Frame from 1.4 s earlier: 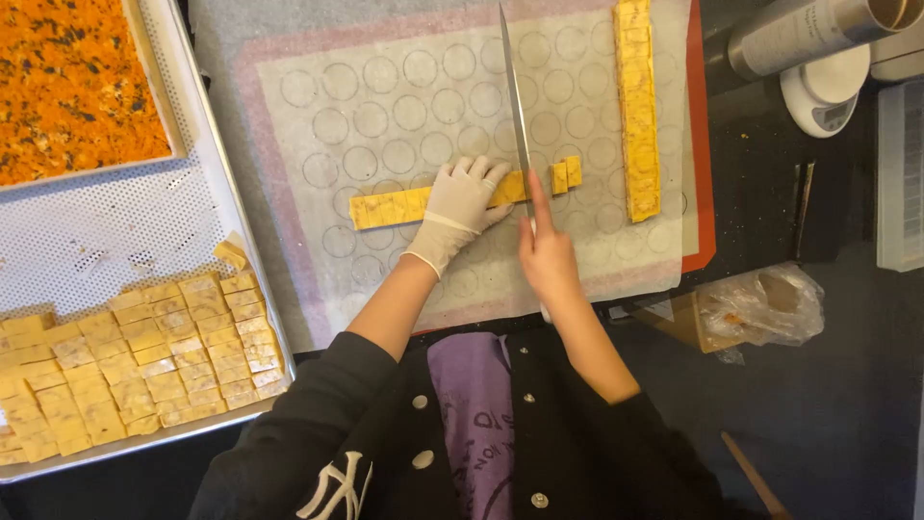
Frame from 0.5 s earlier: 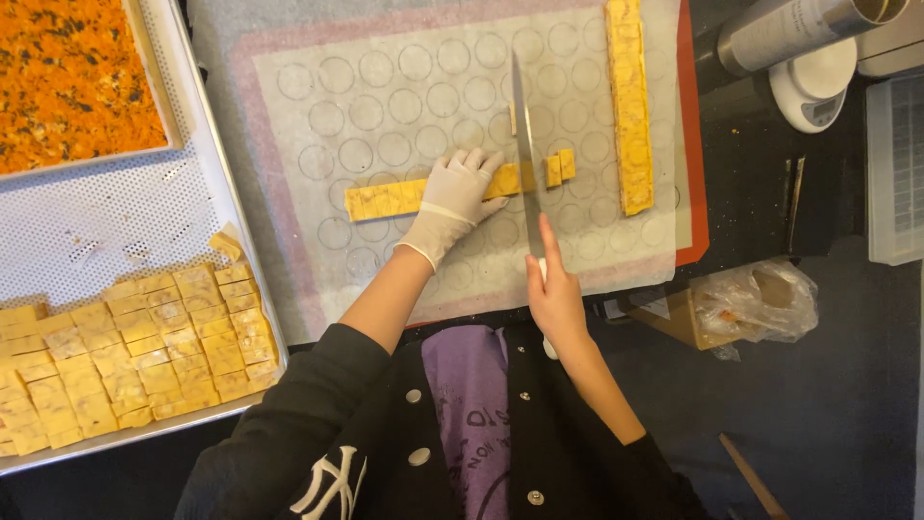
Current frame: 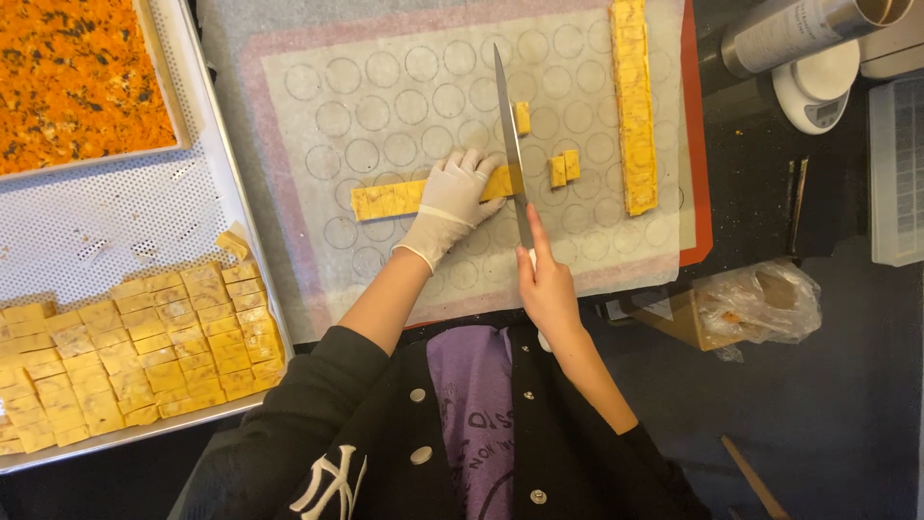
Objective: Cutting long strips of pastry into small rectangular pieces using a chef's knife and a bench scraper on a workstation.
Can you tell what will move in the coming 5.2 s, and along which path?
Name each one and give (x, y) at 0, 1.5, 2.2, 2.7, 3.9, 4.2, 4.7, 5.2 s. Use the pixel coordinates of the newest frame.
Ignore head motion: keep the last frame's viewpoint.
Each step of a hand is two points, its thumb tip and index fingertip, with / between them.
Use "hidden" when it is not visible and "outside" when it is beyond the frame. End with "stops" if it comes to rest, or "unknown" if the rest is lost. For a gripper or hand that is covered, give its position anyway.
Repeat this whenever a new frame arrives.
long knife with white handle: (520, 195) (523, 183) (518, 204) (508, 145) (489, 146) (507, 219) (510, 185) (511, 186)
left hand: (499, 206)/(497, 162) (491, 208)/(491, 165) (495, 208)/(496, 163) (493, 206)/(492, 162) (481, 210)/(477, 168) (465, 219)/(465, 169) (472, 206)/(473, 163) (471, 205)/(472, 162)
right hand: (524, 253)/(531, 208) (525, 243)/(535, 197) (519, 259)/(529, 213) (505, 200)/(516, 153) (488, 200)/(497, 151) (510, 274)/(519, 225) (513, 241)/(524, 194) (514, 244)/(523, 198)

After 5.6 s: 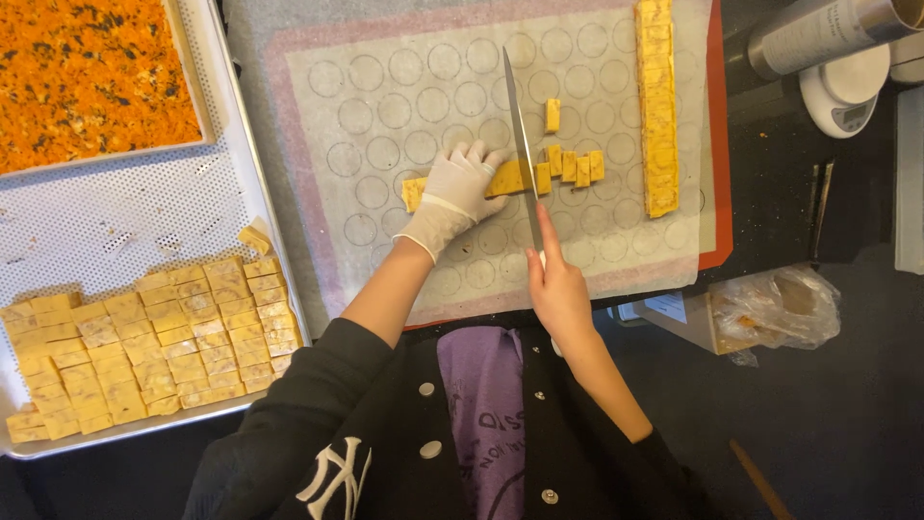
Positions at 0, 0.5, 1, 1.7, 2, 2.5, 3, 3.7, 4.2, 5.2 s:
long knife with white handle: (531, 198) (519, 128) (533, 199) (517, 209) (517, 204) (517, 198) (504, 191) (504, 206) (491, 148) (497, 216)
yellow pastry strip: (466, 185) (464, 187) (465, 184) (462, 184) (461, 186) (461, 184) (457, 186) (455, 186) (452, 188) (446, 190)
left hand: (501, 203)/(503, 158) (500, 203)/(501, 162) (492, 208)/(490, 160) (488, 206)/(492, 158) (489, 206)/(494, 161) (482, 211)/(478, 161) (479, 209)/(477, 162) (479, 207)/(481, 161) (479, 206)/(478, 164) (466, 213)/(462, 170)
right hand: (532, 255)/(542, 208) (514, 179)/(528, 124) (535, 262)/(546, 216) (520, 266)/(530, 219) (518, 258)/(528, 209) (518, 254)/(530, 208) (507, 252)/(516, 206) (504, 264)/(514, 216) (491, 209)/(501, 158) (500, 273)/(508, 224)

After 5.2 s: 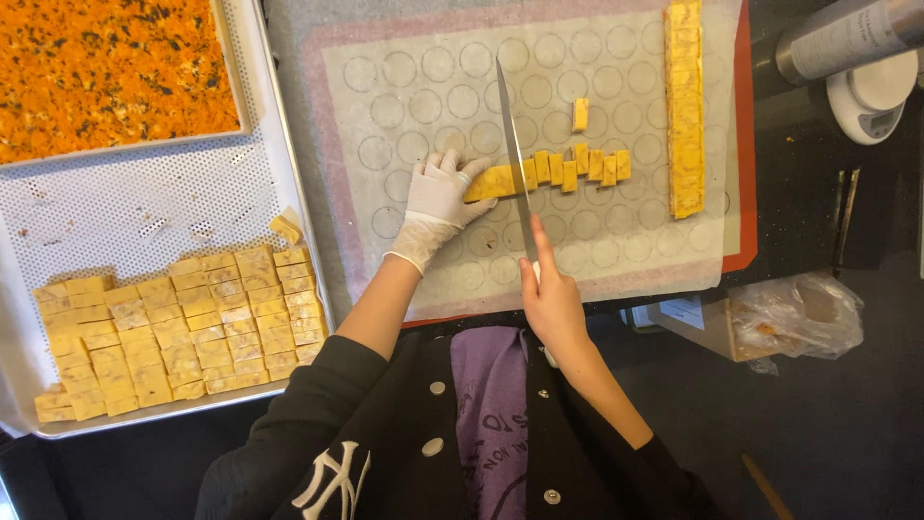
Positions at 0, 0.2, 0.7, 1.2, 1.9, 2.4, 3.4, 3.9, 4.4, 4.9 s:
long knife with white handle: (524, 208) (522, 208) (520, 189) (494, 130) (496, 138) (485, 98) (495, 149) (500, 186) (482, 114) (480, 151)
yellow pastry strip: (471, 185) (470, 185) (466, 160) (448, 114) (448, 113) (445, 112) (457, 147) (457, 147) (456, 146) (450, 152)
left hand: (489, 207)/(487, 165) (490, 207)/(488, 164) (485, 183)/(483, 139) (468, 141)/(461, 97) (469, 138)/(462, 94) (473, 131)/(462, 88) (476, 168)/(472, 125) (474, 169)/(468, 128) (474, 168)/(465, 125) (468, 176)/(460, 132)
right hand: (525, 265)/(535, 217) (524, 265)/(534, 218) (522, 246)/(532, 198) (496, 190)/(505, 139) (499, 197)/(509, 146) (487, 145)/(491, 90) (499, 210)/(507, 161) (505, 240)/(513, 190) (487, 178)/(495, 124) (488, 211)/(494, 162)

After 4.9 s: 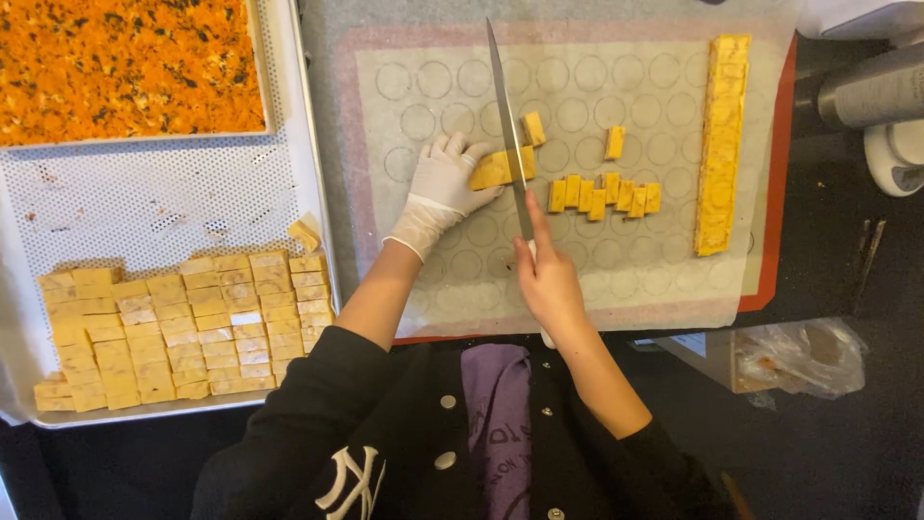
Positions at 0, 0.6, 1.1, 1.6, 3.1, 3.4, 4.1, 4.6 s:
long knife with white handle: (517, 182) (521, 212) (523, 212) (516, 201) (626, 316) (575, 274) (479, 166) (480, 159)
yellow pastry strip: (479, 172) (482, 171) (481, 166) (481, 166) (502, 182) (473, 179) stops
left hand: (495, 197)/(491, 152) (495, 194)/(493, 127) (525, 118)/(542, 85) (519, 99)/(535, 56) (527, 198)/(498, 129) (475, 203)/(460, 157) (465, 204)/(462, 155) (471, 161)/(458, 103)
right hand: (519, 243)/(530, 194) (524, 268)/(530, 219) (522, 272)/(535, 222) (514, 257)/(525, 211) (632, 370)/(637, 321) (583, 328)/(588, 279) (482, 228)/(489, 174) (485, 223)/(492, 169)

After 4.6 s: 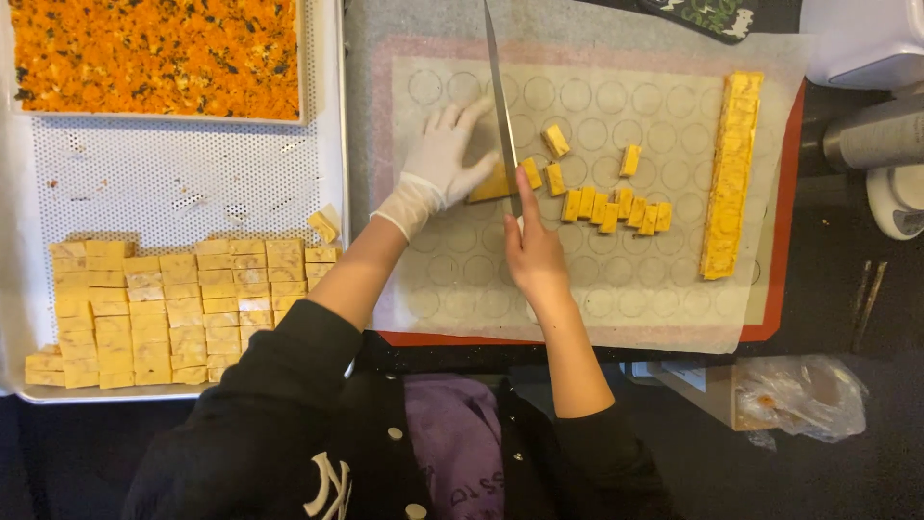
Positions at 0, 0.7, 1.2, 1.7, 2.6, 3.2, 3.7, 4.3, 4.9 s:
long knife with white handle: (510, 159) (509, 150) (512, 152) (509, 149) (495, 150) (496, 146) hidden hidden (486, 177)
left hand: (496, 165)/(490, 109) (524, 86)/(546, 49) (532, 80)/(551, 37) (477, 180)/(470, 114) (436, 137)/(464, 100) (460, 110)/(475, 70) (478, 113)/(495, 99) (487, 125)/(493, 69) (470, 212)/(471, 167)
right hand: (508, 221)/(520, 170) (509, 216)/(522, 171) (508, 219)/(523, 174) (503, 214)/(519, 163) (492, 211)/(506, 164) (494, 215)/(508, 166) unknown

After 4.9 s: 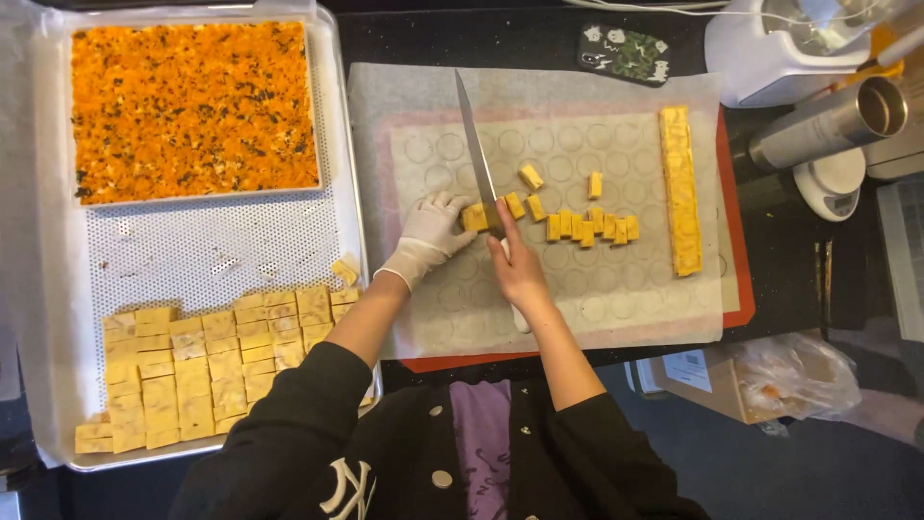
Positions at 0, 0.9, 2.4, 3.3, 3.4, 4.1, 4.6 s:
long knife with white handle: (488, 199) (499, 184) (496, 206) (476, 193) (475, 194) (477, 194) (478, 204)
yellow pastry strip: (475, 217) (494, 208) (479, 204) (468, 204) (467, 205) (470, 199) (469, 210)
left hand: (475, 238)/(470, 201) (499, 167)/(496, 125) (485, 226)/(467, 169) (474, 225)/(453, 174) (474, 225)/(453, 174) (458, 194)/(478, 152) (466, 220)/(475, 163)
right hand: (491, 238)/(497, 197) (503, 235)/(508, 193) (499, 260)/(505, 216) (484, 248)/(487, 207) (484, 247)/(487, 206) (483, 242)/(486, 201) (483, 250)/(488, 206)

